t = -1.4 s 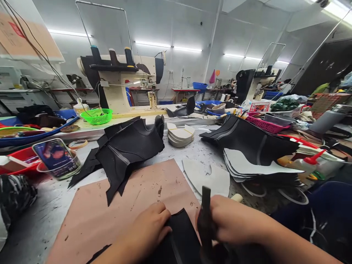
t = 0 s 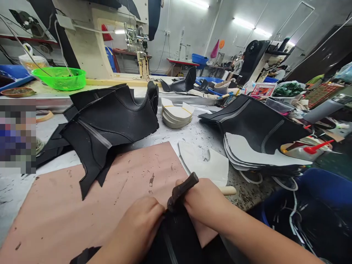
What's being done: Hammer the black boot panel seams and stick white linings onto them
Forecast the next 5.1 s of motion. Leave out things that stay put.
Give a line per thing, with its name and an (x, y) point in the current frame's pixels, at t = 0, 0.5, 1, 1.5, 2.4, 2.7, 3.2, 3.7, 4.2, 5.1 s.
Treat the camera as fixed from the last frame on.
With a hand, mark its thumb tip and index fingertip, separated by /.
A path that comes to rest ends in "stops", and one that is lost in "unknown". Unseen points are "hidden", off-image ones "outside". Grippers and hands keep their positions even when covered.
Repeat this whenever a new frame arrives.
hammer with wooden handle: (184, 191) (185, 193) (180, 199) (181, 201) (160, 208) (159, 215) (129, 232) (120, 235) (127, 223) (86, 263)
black boot panel: (173, 242) (173, 246) (166, 250) (166, 255) outside outside outside outside outside outside
left hand: (158, 213)/(164, 221) (156, 217)/(162, 222) (151, 217)/(158, 224) (153, 224)/(159, 226) (145, 261)/(155, 251) (130, 263)/(146, 253) outside outside outside outside
right hand: (185, 195)/(182, 199) (184, 199)/(182, 201) (181, 201)/(177, 203) (179, 201)/(175, 206) (163, 203)/(162, 208) (162, 211)/(158, 216) (134, 237)/(129, 240) (120, 238)/(114, 243) (116, 238)/(108, 242) (90, 256)/outside

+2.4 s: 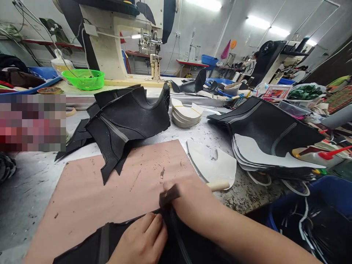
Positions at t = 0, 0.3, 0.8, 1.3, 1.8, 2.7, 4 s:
hammer with wooden handle: (172, 195) (170, 201) (145, 212) (137, 214) (143, 204) (112, 232) (97, 228)
black boot panel: (157, 242) (157, 249) outside outside outside outside outside
left hand: (160, 234)/(167, 230) (148, 234)/(160, 230) (103, 238)/(109, 248) (95, 251)/(107, 257) (85, 253)/(99, 257) outside outside
right hand: (175, 191)/(173, 196) (174, 198)/(169, 202) (150, 216)/(145, 219) (138, 216)/(133, 220) (135, 215)/(128, 219) (115, 226)/(111, 235) (91, 232)/(87, 240)

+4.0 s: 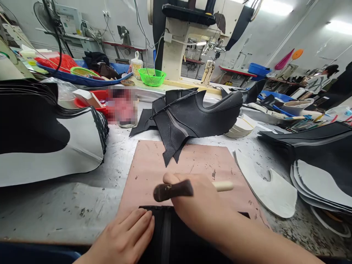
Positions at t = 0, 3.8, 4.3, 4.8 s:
hammer with wooden handle: (176, 190) hidden hidden (346, 207)
black boot panel: (181, 241) (196, 120) stops
black boot panel: hidden hidden outside (238, 215)

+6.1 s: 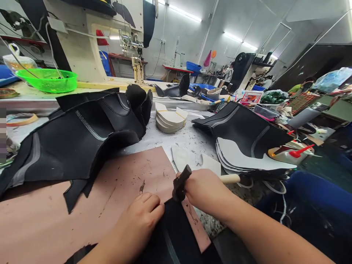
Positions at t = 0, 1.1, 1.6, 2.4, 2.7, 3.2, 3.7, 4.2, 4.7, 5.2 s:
hammer with wooden handle: (183, 181) (175, 190) (176, 191) (162, 194) (143, 212) (125, 221) (112, 232) (98, 243) (86, 252) (81, 254)
black boot panel: (168, 238) (161, 249) (160, 255) outside outside outside outside outside outside outside
left hand: (158, 206)/(163, 214) (152, 209)/(156, 215) (147, 212)/(154, 218) (127, 247)/(143, 251) outside/(85, 259) outside outside outside outside outside
right hand: (184, 186)/(181, 188) (176, 194)/(173, 196) (176, 194)/(171, 196) (165, 208)/(161, 211) (150, 218)/(143, 223) (122, 233)/(114, 235) (116, 240)/(110, 241) (107, 241)/(99, 247) (93, 252)/(88, 259) (90, 257)/(82, 260)

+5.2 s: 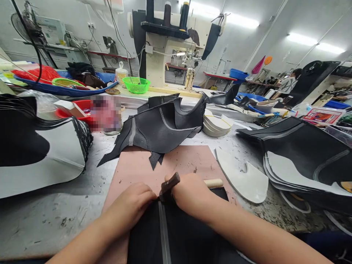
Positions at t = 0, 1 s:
hammer with wooden handle: (171, 186) (159, 187)
left hand: (149, 198)/(156, 204) (143, 211)/(150, 211)
right hand: (177, 188)/(171, 189) (167, 188)/(164, 193)

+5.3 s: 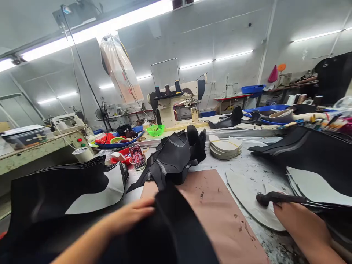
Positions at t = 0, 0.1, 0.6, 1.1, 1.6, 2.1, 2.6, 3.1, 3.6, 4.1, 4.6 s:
hammer with wooden handle: (282, 199) (284, 201) (261, 220) (251, 200) (240, 193) (239, 194) (238, 193) (231, 194) (224, 195) (233, 192) (203, 198)
black boot panel: (165, 231) (203, 238) (230, 233) (230, 226) (231, 226) (227, 226) (228, 227) (220, 229) (222, 233) (203, 234) (193, 231)
left hand: (167, 211)/(175, 209) (188, 212)/(193, 212) (211, 214)/(225, 213) (222, 202)/(226, 205) (223, 205)/(226, 208) (220, 200)/(224, 205) (220, 199)/(222, 206) (215, 201)/(218, 208) (210, 212)/(216, 218) (181, 205)/(185, 204) (176, 204)/(182, 210)
right hand: (279, 201)/(273, 204) (279, 200)/(272, 199) (267, 225)/(257, 224) (257, 205)/(251, 204) (245, 196)/(242, 197) (242, 199)/(238, 198) (240, 198)/(237, 200) (236, 198)/(235, 201) (230, 199)/(228, 203) (239, 199)/(233, 200) (204, 202)/(203, 202)

